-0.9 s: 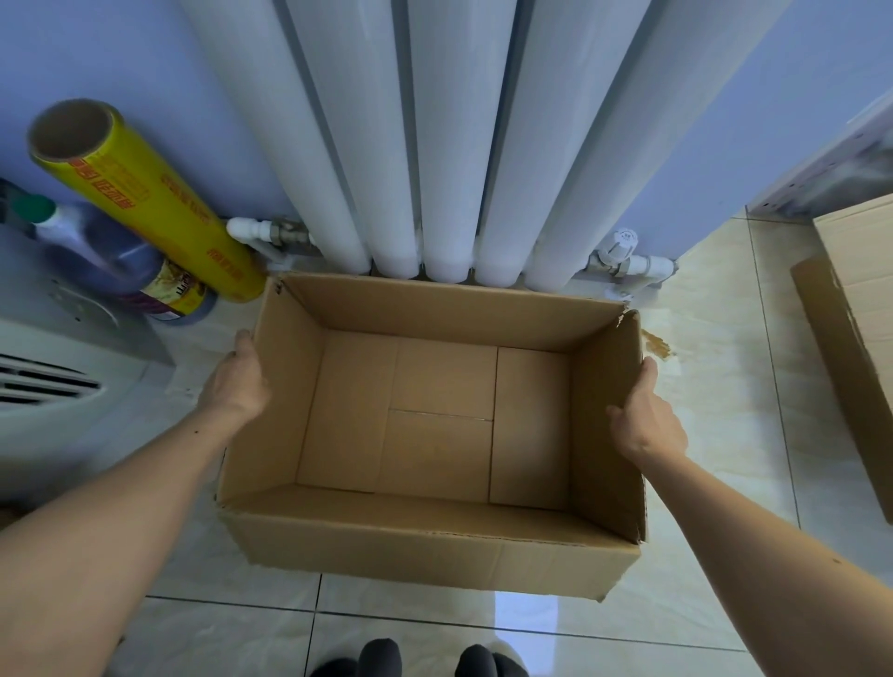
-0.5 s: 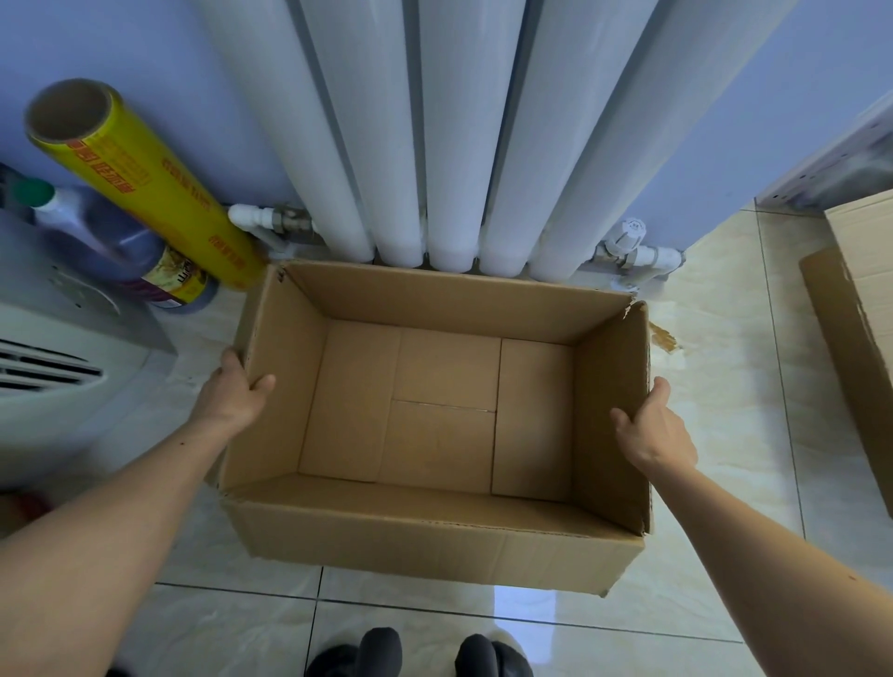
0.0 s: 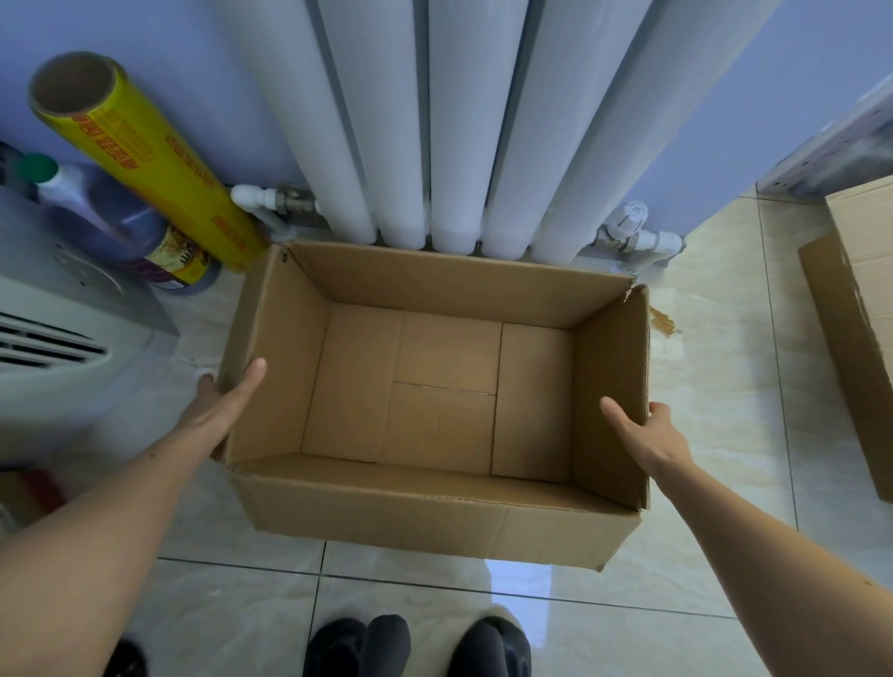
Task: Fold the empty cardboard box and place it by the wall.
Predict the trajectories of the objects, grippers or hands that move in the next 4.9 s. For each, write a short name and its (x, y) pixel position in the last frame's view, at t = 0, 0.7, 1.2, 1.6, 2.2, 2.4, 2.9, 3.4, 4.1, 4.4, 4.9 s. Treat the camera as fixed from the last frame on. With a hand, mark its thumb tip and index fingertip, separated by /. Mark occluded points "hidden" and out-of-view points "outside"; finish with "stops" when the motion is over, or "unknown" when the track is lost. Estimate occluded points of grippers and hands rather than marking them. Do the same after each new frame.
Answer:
brown cardboard box: (438, 396) (437, 405) (448, 437) (449, 434) (446, 427) (448, 433) (450, 415) (456, 379) (450, 407) (450, 425) (432, 451)
left hand: (264, 359)/(215, 374) (225, 407)/(97, 424) (196, 411)/(40, 403) (259, 448)/(277, 434) (294, 464)/(219, 467) (283, 499)/(199, 486) (219, 452)/(258, 498) (183, 403)/(238, 443) (304, 430)/(277, 342) (332, 457)/(288, 358) (308, 495)/(270, 392)
right hand: (601, 398)/(648, 406) (666, 435)/(705, 491) (748, 459)/(783, 506) (628, 484)/(608, 490) (585, 491)/(642, 512) (602, 518)/(670, 510) (656, 492)/(645, 529) (667, 397)/(642, 436) (603, 472)/(645, 408) (583, 356)/(641, 356) (604, 313)/(619, 333)

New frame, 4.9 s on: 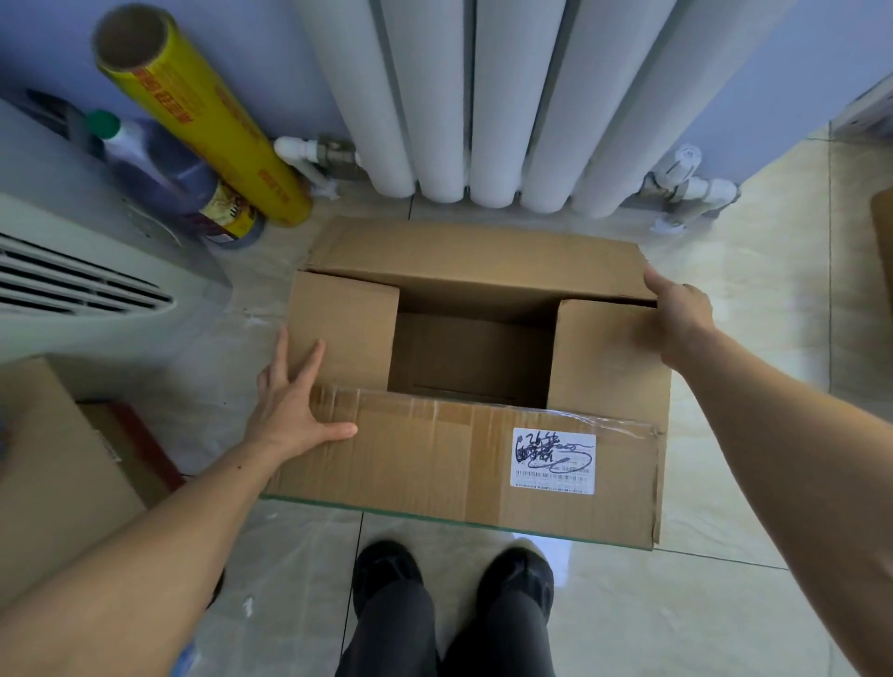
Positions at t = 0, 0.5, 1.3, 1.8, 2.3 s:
brown cardboard box: (469, 395) (466, 415) (460, 424) (467, 336) (474, 289)
left hand: (357, 430)/(320, 338) (355, 443)/(307, 346) (357, 422)/(354, 365) (367, 340)/(361, 295) (375, 286)/(369, 242)
right hand: (645, 265)/(659, 286) (731, 279)/(668, 312) (616, 418)/(665, 390) (615, 312)/(658, 296) (625, 268)/(670, 263)

